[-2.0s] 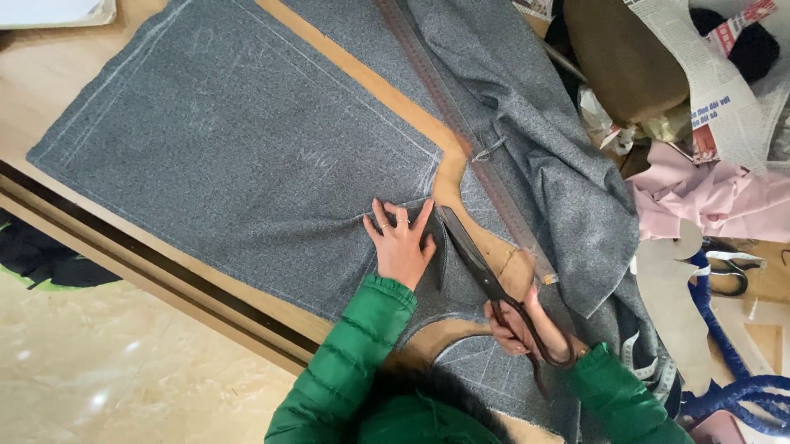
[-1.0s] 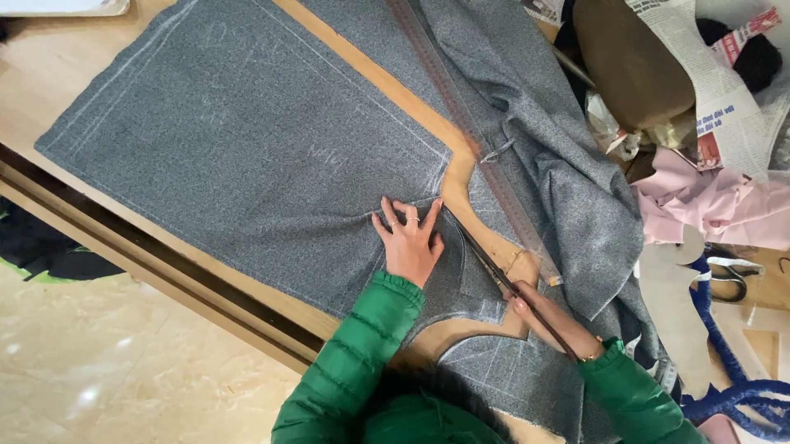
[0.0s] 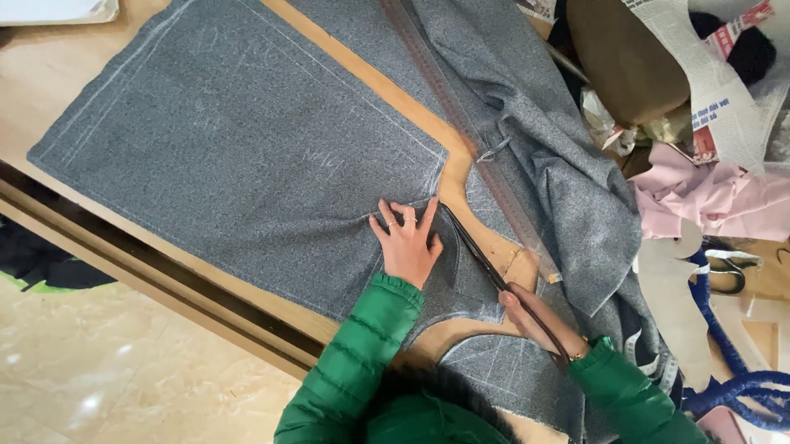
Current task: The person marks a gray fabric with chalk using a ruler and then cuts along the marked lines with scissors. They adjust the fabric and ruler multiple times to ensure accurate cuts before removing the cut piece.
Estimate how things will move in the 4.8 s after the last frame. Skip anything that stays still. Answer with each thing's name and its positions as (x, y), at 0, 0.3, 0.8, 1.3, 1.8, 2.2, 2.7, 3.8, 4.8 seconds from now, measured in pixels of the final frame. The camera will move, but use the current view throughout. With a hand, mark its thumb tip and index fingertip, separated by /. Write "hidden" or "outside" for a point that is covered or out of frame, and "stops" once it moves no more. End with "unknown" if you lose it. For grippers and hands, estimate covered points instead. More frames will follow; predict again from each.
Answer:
large dark tailor's scissors: (497, 280) (495, 280) (493, 279) (488, 281) (486, 284) (484, 287) (480, 284) (481, 284) (563, 313)
right hand: (505, 287)/(509, 310) (501, 289)/(505, 311) (497, 290)/(500, 309) (489, 292)/(491, 312) (487, 297)/(491, 313) (471, 299)/(482, 298) (460, 306)/(486, 294) (465, 293)/(480, 294) (543, 346)/(573, 335)

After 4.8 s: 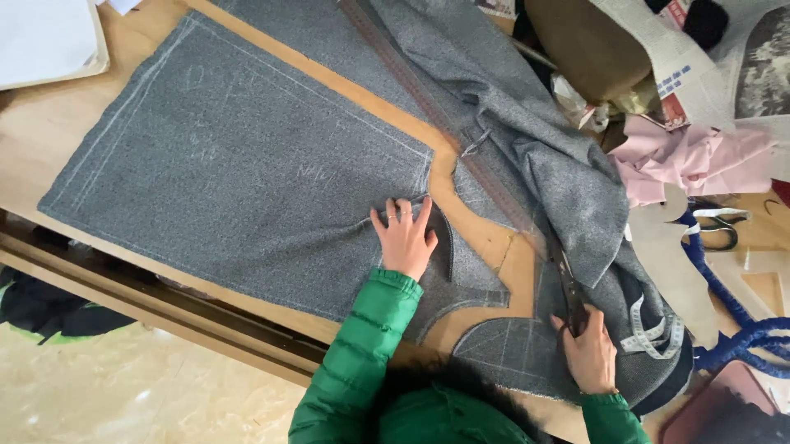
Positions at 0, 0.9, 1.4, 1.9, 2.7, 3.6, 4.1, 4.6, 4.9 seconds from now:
large dark tailor's scissors: (569, 286) (564, 303) stops
chalk-marked gray fabric panel: (257, 176) (271, 191) stops
small gray fabric scrap: (475, 144) (475, 144) (475, 144) (475, 144) (475, 144) (475, 144) (474, 152) (463, 182) (394, 237)
left hand: (428, 228)/(426, 200) (428, 268)/(422, 219) (420, 257)/(422, 217) (420, 245)/(425, 211) (471, 307)/(475, 262) (374, 338)/(378, 314) (296, 337)/(299, 316) (282, 330)/(290, 312) (278, 286)/(307, 270)
right hand: (556, 321)/(583, 307) (510, 288)/(512, 286) (502, 341)/(526, 328) (453, 287)/(466, 261) (563, 353)/(582, 321) (454, 198)/(449, 172) (474, 151)/(472, 153) (471, 190)/(458, 178) (385, 242)/(379, 238)

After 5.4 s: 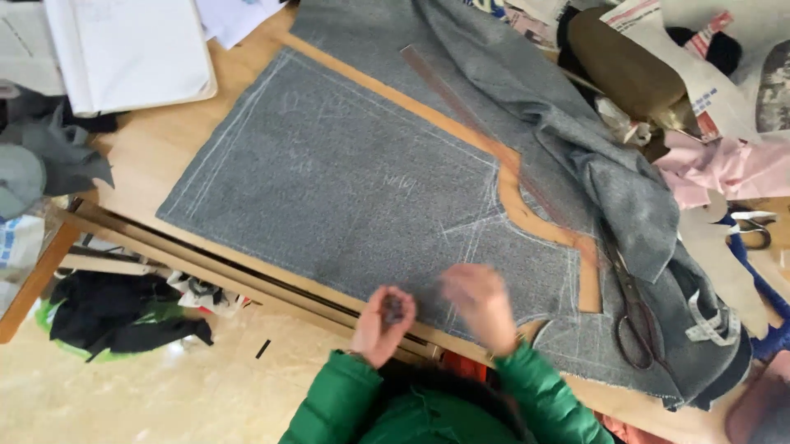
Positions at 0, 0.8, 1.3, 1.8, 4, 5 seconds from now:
chalk-marked gray fabric panel: (360, 203) (360, 203) (360, 203) (360, 203) (531, 394) outside
small gray fabric scrap: (391, 311) (308, 282) (145, 316) hidden hidden hidden
left hand: (382, 288)/(390, 294) (296, 260)/(311, 260) (131, 297)/(132, 298) (213, 217)/(197, 195) unknown
right hand: (446, 286)/(439, 282) (332, 262)/(328, 256) (298, 274)/(296, 271) (390, 301)/(394, 294) outside outside

